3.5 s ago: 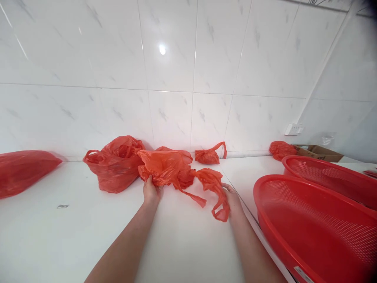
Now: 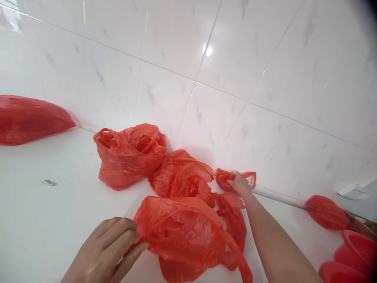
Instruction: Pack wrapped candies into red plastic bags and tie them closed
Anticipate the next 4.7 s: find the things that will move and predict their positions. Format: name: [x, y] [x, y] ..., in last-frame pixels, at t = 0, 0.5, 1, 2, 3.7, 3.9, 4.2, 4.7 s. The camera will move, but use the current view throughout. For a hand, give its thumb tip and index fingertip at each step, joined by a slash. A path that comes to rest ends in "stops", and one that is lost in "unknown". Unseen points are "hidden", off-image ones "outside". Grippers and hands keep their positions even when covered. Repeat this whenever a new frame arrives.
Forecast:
red plastic bag with a torn handle: [186, 236] [182, 247] [151, 268] [147, 259] hidden outside outside outside
small crumpled red plastic bag: [229, 180] [249, 138] [165, 248] hidden hidden hidden hidden hidden
left hand: [145, 243]/[138, 248] [139, 231]/[128, 241] [133, 227]/[134, 216] [28, 215]/[56, 166] outside outside [209, 279]/outside outside
right hand: [230, 180]/[234, 174] [252, 150]/[253, 149] [182, 246]/[172, 244] [210, 208]/[205, 216] outside outside [259, 281]/outside [221, 275]/[210, 265]

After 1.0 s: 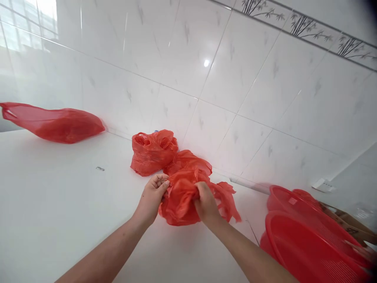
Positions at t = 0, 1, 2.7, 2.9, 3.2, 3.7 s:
red plastic bag with a torn handle: [180, 202] [181, 191] [215, 260] [214, 262] [209, 253] [208, 249]
left hand: [173, 179]/[169, 179] [152, 159]/[150, 147] [224, 235]/[229, 214] [211, 217]/[217, 225] [209, 199]/[207, 208] [209, 217]/[205, 222]
right hand: [194, 197]/[189, 195] [209, 178]/[206, 184] [215, 203]/[213, 211] [218, 205]/[213, 211] [232, 202]/[211, 211] [215, 211]/[209, 206]

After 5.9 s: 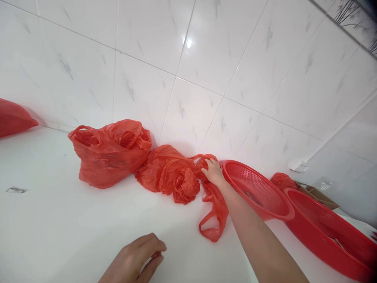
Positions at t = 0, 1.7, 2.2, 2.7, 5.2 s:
red plastic bag with loop handles: [213, 197] [225, 249] outside hidden hidden
red plastic colander: [258, 191] [258, 191] [258, 191] [262, 194] outside
left hand: [160, 255]/[164, 261] [181, 217]/[171, 226] outside [176, 271]/outside [170, 257]/[148, 281]
right hand: [203, 169]/[206, 161] [249, 217]/[242, 219] outside [272, 221]/[265, 201] [369, 277]/[346, 254]

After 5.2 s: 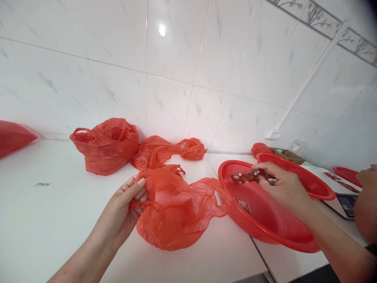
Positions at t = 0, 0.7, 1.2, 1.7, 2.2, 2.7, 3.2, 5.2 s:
bunch of dark red wrapped candies: [253, 178] [169, 208] stops
red wrapped candy: [245, 207] [245, 207] [241, 195] [239, 188] [196, 176] [183, 198] stops
small yellow and red wrapped candy: hidden hidden hidden hidden hidden hidden [244, 174] [172, 218]
left hand: [146, 179]/[137, 192] [150, 184]/[143, 189] [154, 184]/[146, 192] [151, 188]/[145, 191] [150, 189]/[150, 180] [151, 190]/[150, 174] [148, 191]/[147, 176] [116, 214]/[92, 177]
right hand: [260, 176]/[252, 169] [234, 163]/[230, 161] [236, 191]/[240, 202] [246, 194]/[242, 195] [209, 176]/[196, 177] [238, 189]/[238, 189] [242, 175]/[246, 176] [208, 199]/[223, 185]

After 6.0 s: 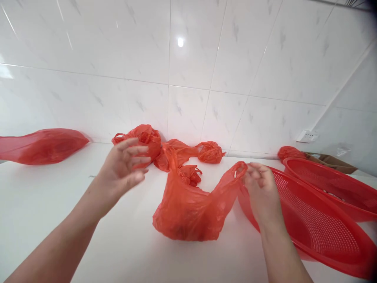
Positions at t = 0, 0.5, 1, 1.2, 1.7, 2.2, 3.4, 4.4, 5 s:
red plastic bag with loop handles: [191, 208] [190, 241] [190, 232] [192, 202] [193, 193] [194, 202] [201, 212] [202, 214] [202, 216]
left hand: [144, 173]/[139, 144] [167, 282]/[162, 207] [182, 225]/[183, 220] [172, 189]/[174, 188] [182, 179]/[187, 178] [187, 185]/[190, 186] unknown
right hand: [248, 176]/[251, 166] [219, 261]/[220, 211] [200, 236]/[197, 225] [211, 196]/[205, 193] [205, 185]/[202, 178] [204, 188]/[198, 186] [208, 185]/[198, 185] [216, 181]/[200, 190] [205, 192]/[202, 191]

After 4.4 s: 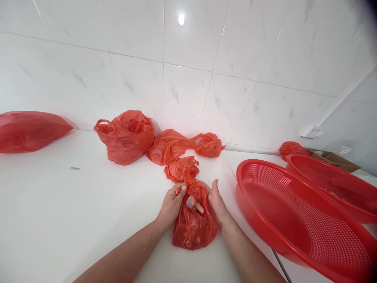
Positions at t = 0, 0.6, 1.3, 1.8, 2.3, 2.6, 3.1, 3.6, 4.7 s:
red plastic bag with a torn handle: [181, 169] [181, 169] [181, 169] [181, 169] [181, 169] [181, 169] [181, 169] [188, 168] [207, 163]
red plastic bag with loop handles: [194, 220] [195, 222] [196, 226] [205, 222] [199, 243] [192, 250] [76, 185] [74, 182] [74, 182]
left hand: [190, 187]/[193, 195] [189, 195]/[196, 187] [191, 200]/[192, 199] [200, 246]/[194, 256] unknown
right hand: [213, 179]/[194, 189] [200, 192]/[197, 190] [197, 196]/[195, 190] [217, 179]/[218, 176] [206, 185]/[207, 185] [203, 185]/[202, 187] [202, 187]/[201, 189] [187, 179]/[181, 167] unknown

